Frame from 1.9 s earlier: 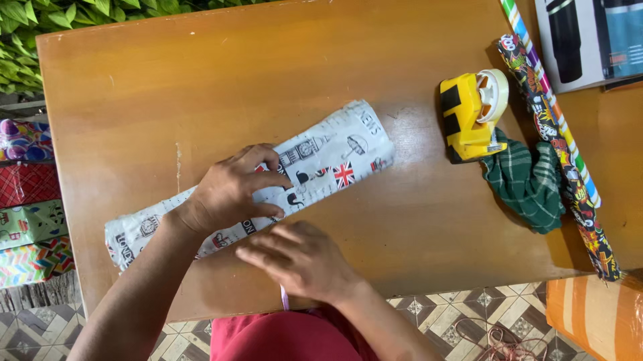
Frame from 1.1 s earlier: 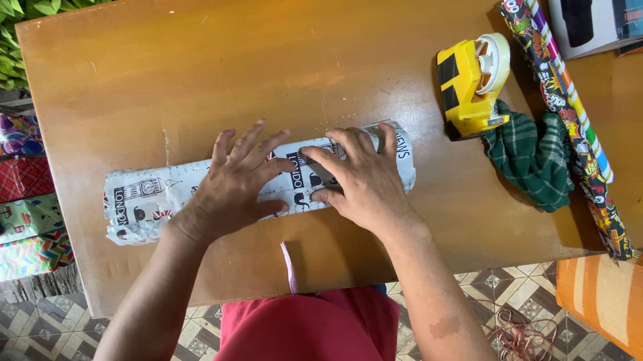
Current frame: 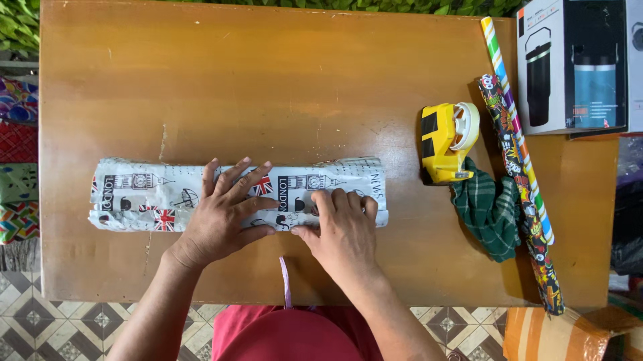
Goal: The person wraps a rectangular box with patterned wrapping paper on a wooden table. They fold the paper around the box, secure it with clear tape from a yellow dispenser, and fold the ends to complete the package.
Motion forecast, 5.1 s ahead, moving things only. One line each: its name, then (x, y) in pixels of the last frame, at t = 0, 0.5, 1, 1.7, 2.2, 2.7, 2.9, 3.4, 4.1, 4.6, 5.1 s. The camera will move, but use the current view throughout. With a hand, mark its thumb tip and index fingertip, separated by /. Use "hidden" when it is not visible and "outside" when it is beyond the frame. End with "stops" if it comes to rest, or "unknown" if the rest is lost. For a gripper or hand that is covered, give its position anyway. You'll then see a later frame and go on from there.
box wrapped in London-print paper: (239, 196) (238, 193) (242, 195) (265, 208) (270, 203) (267, 201) (266, 199) (265, 198) (255, 209) stops
piece of clear tape: hidden hidden hidden hidden hidden hidden hidden (445, 195) (433, 193) (433, 207) (321, 218)
left hand: (273, 232)/(272, 203) (271, 216)/(262, 205) (290, 217)/(283, 187) (303, 222)/(296, 201) (308, 217)/(301, 199) (307, 214)/(298, 193) (306, 213)/(299, 192) (305, 213)/(297, 193) (303, 219)/(302, 217) (310, 223)/(311, 221) (311, 232)/(316, 207)
right hand: (296, 230)/(315, 199) (305, 220)/(321, 216) (307, 222)/(323, 216) (450, 195)/(472, 177) (448, 171)/(445, 175) (454, 180)/(451, 187) (445, 189)/(445, 193) (442, 195)/(443, 197) (431, 193)/(431, 197) (446, 209)/(444, 208) (345, 243)/(330, 226)

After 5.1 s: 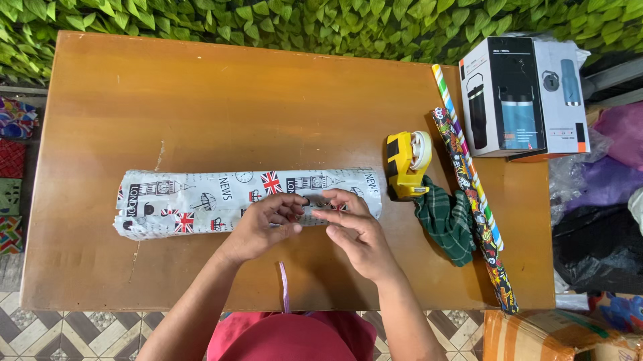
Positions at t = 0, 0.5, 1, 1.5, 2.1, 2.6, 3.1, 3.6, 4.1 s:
box wrapped in London-print paper: (248, 202) (248, 202) (262, 200) (262, 199) (263, 201) (262, 200) stops
piece of clear tape: (308, 212) (295, 206) (296, 219) (325, 205) (337, 212) (327, 216) (319, 206) (320, 202) hidden
left hand: (300, 226)/(304, 205) (292, 219)/(293, 219) (288, 219)/(290, 218) (304, 224)/(309, 212) (316, 222)/(334, 205) (312, 218)/(313, 214) (313, 218)/(310, 209) (307, 222)/(322, 215) (311, 224)/(322, 218)
right hand: (329, 231)/(316, 216) (310, 219)/(295, 208) (303, 225)/(310, 198) (341, 206)/(345, 202) (350, 222)/(354, 215) (335, 228)/(342, 223) (326, 209)/(331, 202) (325, 206)/(330, 197) (325, 200)/(328, 174)

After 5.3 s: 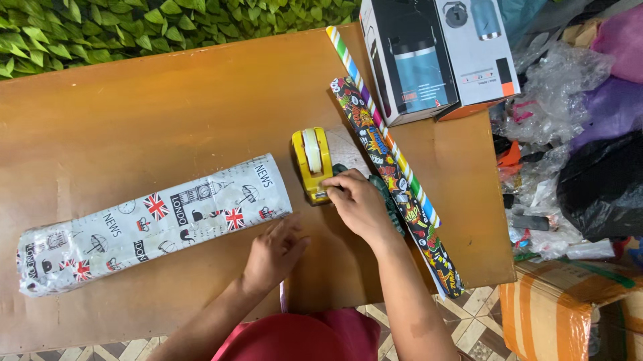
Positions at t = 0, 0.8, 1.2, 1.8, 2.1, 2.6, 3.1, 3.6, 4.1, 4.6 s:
piece of clear tape: hidden hidden (330, 199) (321, 227) (291, 244) (213, 250) (154, 261) (128, 255) (135, 236) (138, 232)
left hand: (303, 240)/(297, 215) (324, 202)/(323, 185) (326, 204)/(324, 186) (323, 244)/(320, 215) (288, 253)/(292, 240) (210, 258)/(210, 262) (163, 272)/(167, 263) (138, 245)/(126, 214) (136, 244)/(128, 226) (135, 243)/(126, 227)
right hand: (328, 191)/(328, 185) (330, 201)/(332, 203) (331, 200)/(333, 200) (333, 232)/(328, 231) (300, 250)/(290, 246) (223, 223)/(222, 203) (132, 265)/(138, 256) (130, 258)/(139, 249) (137, 241)/(144, 235) (147, 235)/(147, 226)

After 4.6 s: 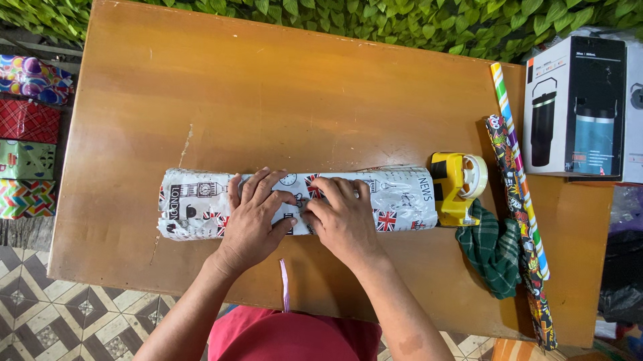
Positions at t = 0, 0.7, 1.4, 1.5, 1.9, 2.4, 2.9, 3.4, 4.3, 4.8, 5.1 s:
piece of clear tape: hidden hidden hidden hidden hidden hidden (462, 231) (453, 280) (260, 283) (233, 248) (234, 238)
left hand: (293, 221)/(290, 203) (292, 221)/(286, 205) (345, 245)/(347, 231) (399, 281)/(403, 267) (443, 234)/(443, 214) (450, 229)/(454, 215) (444, 230)/(450, 215) (442, 291)/(449, 282) (233, 268)/(235, 261) (235, 244)/(235, 200) (226, 236)/(238, 208)
right hand: (308, 217)/(314, 210) (301, 207)/(312, 170) (454, 214)/(455, 211) (484, 216)/(481, 214) (468, 210)/(463, 211) (476, 228)/(472, 231) (464, 232)/(465, 234) (466, 283)/(459, 281) (265, 282)/(271, 276) (235, 249)/(243, 244) (236, 241)/(243, 235)

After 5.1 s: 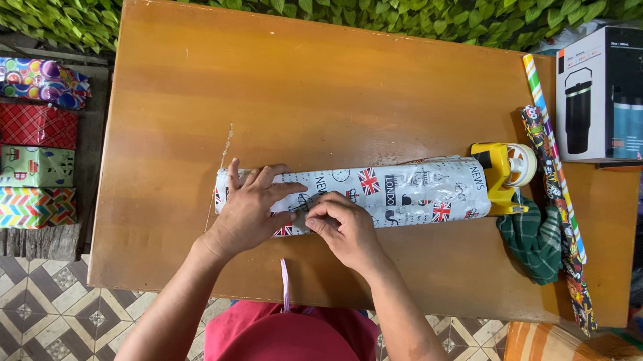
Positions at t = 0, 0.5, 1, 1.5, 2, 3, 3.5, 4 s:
box wrapped in London-print paper: (354, 198) (355, 197) (354, 198) (354, 198) (354, 197) (357, 187) (296, 114) (280, 105)
piece of clear tape: (303, 219) (303, 216) (291, 208) (292, 204) hidden hidden hidden hidden
left hand: (289, 219)/(302, 190) (286, 210)/(306, 191) (285, 210)/(308, 188) (284, 208)/(307, 188) (280, 208)/(300, 170) (286, 208)/(293, 177) (295, 204)/(321, 176) (318, 193)/(330, 155)
right hand: (307, 222)/(312, 216) (303, 221)/(308, 216) (290, 218)/(299, 212) (291, 218)/(298, 209) (292, 213)/(311, 174) (313, 221)/(327, 210) (400, 238)/(409, 202) (357, 208)/(361, 201)

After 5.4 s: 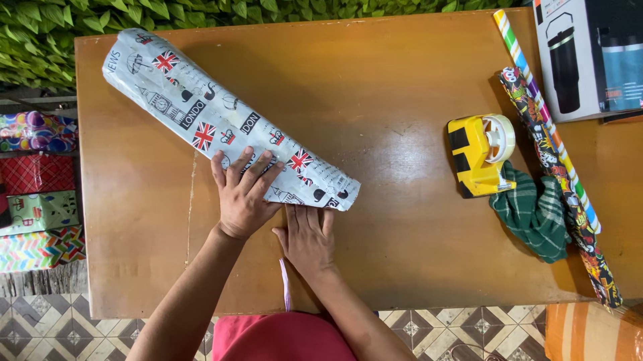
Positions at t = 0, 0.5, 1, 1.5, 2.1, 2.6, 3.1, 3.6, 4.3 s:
left hand: (291, 192)/(281, 164) (289, 196)/(281, 165) (292, 202)/(283, 165) (290, 217)/(282, 197) (290, 221)/(287, 207) (294, 215)/(285, 210) (315, 223)/(313, 206) (281, 200)/(278, 165) (279, 189)/(297, 179)
right hand: (275, 230)/(292, 199) (277, 215)/(301, 180) (275, 210)/(295, 184) (285, 222)/(306, 193) (299, 222)/(304, 202) (319, 215)/(331, 200) (320, 214)/(327, 195) (308, 230)/(305, 209) (328, 185)/(312, 174)

